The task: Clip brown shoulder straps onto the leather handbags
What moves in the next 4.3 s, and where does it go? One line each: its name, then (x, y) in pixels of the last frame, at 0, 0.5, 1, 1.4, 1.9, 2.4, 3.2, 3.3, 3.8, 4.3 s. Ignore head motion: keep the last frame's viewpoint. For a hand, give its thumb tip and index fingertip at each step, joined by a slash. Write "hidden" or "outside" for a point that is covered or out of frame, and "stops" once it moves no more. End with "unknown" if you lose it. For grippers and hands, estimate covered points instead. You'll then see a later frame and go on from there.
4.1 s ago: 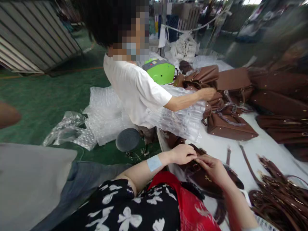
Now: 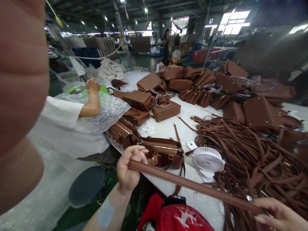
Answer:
brown shoulder strap: (193, 185) (185, 194) (174, 190) (178, 181) (179, 182) (183, 179) (183, 177) (184, 175) (182, 170) (182, 170)
left hand: (137, 153)/(143, 150) (139, 181)/(142, 162) (158, 191)/(155, 192) (184, 182)/(181, 186) (180, 174)/(180, 178) (183, 145)/(181, 148) (182, 152)/(180, 153) (180, 153)/(179, 150) (159, 169)/(161, 167) (157, 171)/(158, 175)

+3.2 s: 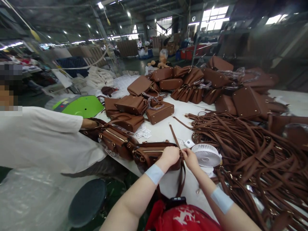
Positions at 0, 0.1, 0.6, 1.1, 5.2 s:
brown shoulder strap: (182, 178) (182, 177) (119, 148) stops
left hand: (179, 152)/(177, 153) (177, 154)/(176, 151) (158, 174)/(160, 171) (156, 176)/(158, 179) (154, 121)/(151, 121)
right hand: (182, 151)/(181, 153) (182, 150)/(181, 152) (162, 146)/(167, 144) (162, 149)/(165, 150) unknown

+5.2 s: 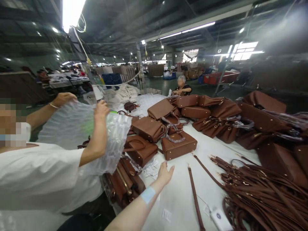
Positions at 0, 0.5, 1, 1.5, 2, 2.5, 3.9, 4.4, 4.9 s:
brown leather handbag: (126, 184) (126, 184) (124, 184) (130, 205) (169, 218) (172, 227) (172, 227) (172, 228) outside
left hand: (172, 167)/(167, 162) (171, 189)/(166, 171) (111, 202)/(120, 193) (140, 221)/(149, 214) outside outside unknown

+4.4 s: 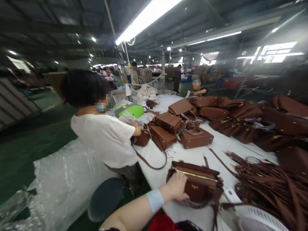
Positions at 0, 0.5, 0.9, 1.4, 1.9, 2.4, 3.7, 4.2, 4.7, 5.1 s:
brown leather handbag: (195, 183) (192, 192) (184, 194) (183, 194) (181, 194) (181, 193) (176, 192) (178, 196) (178, 189) (194, 183)
brown shoulder strap: hidden (259, 170) (213, 166) (212, 168) (211, 167) (210, 167) (210, 169) (211, 167) (215, 165) (229, 180)
left hand: (190, 201)/(188, 182) (181, 193)/(181, 192) (155, 177)/(157, 176) (162, 172)/(162, 174) (160, 172)/(162, 172) (160, 168)/(163, 173) (161, 174)/(162, 174) (162, 172)/(162, 173) (163, 170)/(161, 172) (185, 181)/(180, 166)

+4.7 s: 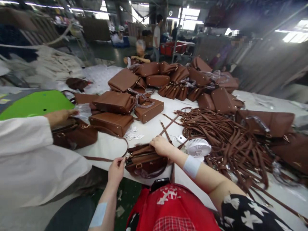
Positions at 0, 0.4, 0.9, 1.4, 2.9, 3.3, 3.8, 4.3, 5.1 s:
brown leather handbag: (147, 162) (157, 149) (159, 147) (159, 147) (159, 156) (152, 158) (153, 158) (150, 159) (151, 160)
brown shoulder strap: (168, 126) (178, 131) (178, 131) (178, 131) (178, 131) (173, 128) (173, 130) stops
left hand: (125, 159)/(124, 161) (149, 155)/(141, 145) (165, 159)/(162, 151) (200, 173)/(201, 174) (145, 161)/(145, 158) (126, 158)/(128, 156) (130, 159)/(133, 156) (130, 154)/(131, 155) (127, 154)/(131, 152)
right hand: (154, 147)/(152, 147) (165, 147)/(161, 141) (213, 183)/(211, 182) (211, 189)/(209, 190) unknown

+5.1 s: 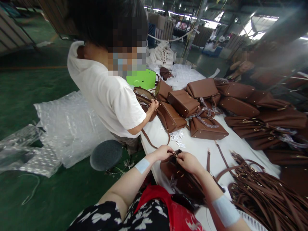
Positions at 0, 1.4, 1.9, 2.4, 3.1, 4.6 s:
brown leather handbag: (185, 178) (191, 178) (191, 177) (191, 177) (197, 181) (196, 180)
brown shoulder strap: (222, 173) (225, 172) (223, 171) (225, 171) (225, 172) (230, 178)
left hand: (173, 154)/(176, 155) (184, 154)/(180, 154) (181, 156)/(179, 158) (181, 157)/(180, 158) (181, 157)/(179, 160) (188, 163)/(184, 155)
right hand: (178, 159)/(177, 162) (184, 158)/(181, 159) (182, 159)/(180, 159) (182, 159)/(180, 162) (181, 159)/(179, 164) (232, 197)/(227, 197)

